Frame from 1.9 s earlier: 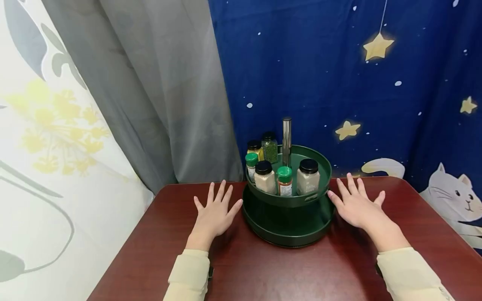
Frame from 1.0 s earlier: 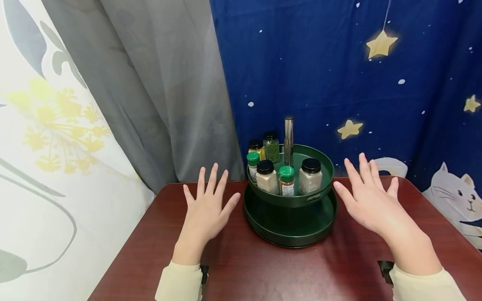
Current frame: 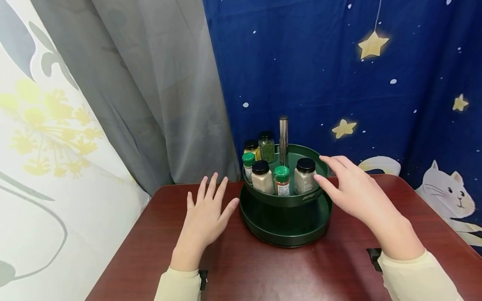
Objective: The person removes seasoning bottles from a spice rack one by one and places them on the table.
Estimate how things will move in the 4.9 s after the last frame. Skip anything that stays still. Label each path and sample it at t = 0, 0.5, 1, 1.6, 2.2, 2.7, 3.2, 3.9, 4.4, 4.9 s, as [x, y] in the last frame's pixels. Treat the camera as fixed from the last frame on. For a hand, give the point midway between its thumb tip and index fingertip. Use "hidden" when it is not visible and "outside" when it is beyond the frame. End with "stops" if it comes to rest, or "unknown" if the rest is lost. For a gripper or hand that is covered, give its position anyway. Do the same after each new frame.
large black-lidded jar of grayish powder: [304, 176] [304, 176] [304, 177] [307, 170] [324, 161] [347, 189] [359, 220] [369, 246] [370, 253] [379, 259]
right hand: [314, 168] [298, 166] [297, 164] [302, 158] [323, 148] [346, 176] [353, 209] [364, 236] [366, 243] [376, 251]

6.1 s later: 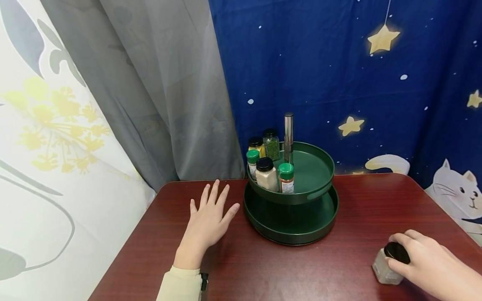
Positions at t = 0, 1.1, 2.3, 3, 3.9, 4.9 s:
large black-lidded jar of grayish powder: [390, 264] [391, 282] stops
green-capped bottle of reddish spice: [286, 179] [286, 179] [286, 179] [286, 179] [295, 179] [343, 227]
right hand: [388, 255] [383, 251] [307, 199] [283, 172] [289, 171] [334, 219]

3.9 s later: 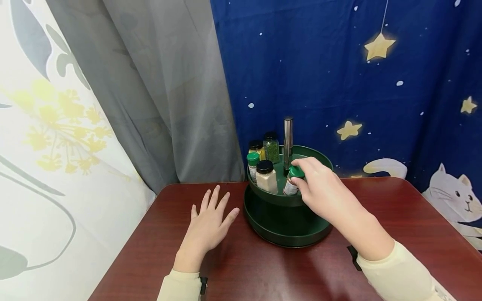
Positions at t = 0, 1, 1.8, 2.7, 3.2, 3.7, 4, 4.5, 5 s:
green-capped bottle of reddish spice: [294, 181] [341, 228] [347, 254] [352, 263] stops
right hand: [288, 173] [332, 220] [339, 249] [345, 258] [344, 259] [342, 258] [344, 258] [343, 257] [340, 254]

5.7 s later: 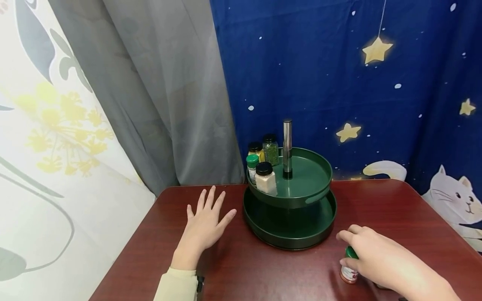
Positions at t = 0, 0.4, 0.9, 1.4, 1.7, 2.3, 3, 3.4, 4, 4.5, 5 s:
black-lidded square jar of cream powder: [265, 179] [265, 179] [265, 179] [265, 179] [265, 181] [265, 180] [269, 179] [270, 175] [271, 169] [274, 173] [277, 183]
right hand: [336, 254] [324, 243] [282, 189] [255, 170] [253, 168] [255, 169] [260, 163] [261, 160] [263, 154] [265, 156] [267, 166]

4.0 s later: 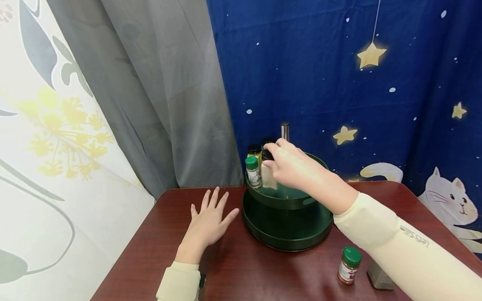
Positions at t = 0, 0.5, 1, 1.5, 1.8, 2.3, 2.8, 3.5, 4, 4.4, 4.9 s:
black-lidded square jar of cream powder: [269, 171] [272, 174] [274, 184] [281, 195] [285, 203] [294, 220] [305, 239] [315, 256] [318, 261] stops
right hand: [260, 155] [262, 158] [265, 168] [270, 180] [274, 188] [283, 207] [294, 227] [304, 247] [307, 254] stops

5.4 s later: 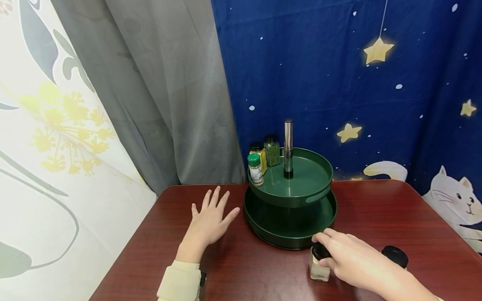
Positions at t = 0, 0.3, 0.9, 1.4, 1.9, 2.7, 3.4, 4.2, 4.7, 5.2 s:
right hand: [311, 254] [311, 254] [308, 254] [286, 224] [260, 193] [258, 197] [293, 205] [324, 194] [329, 182] [316, 168]

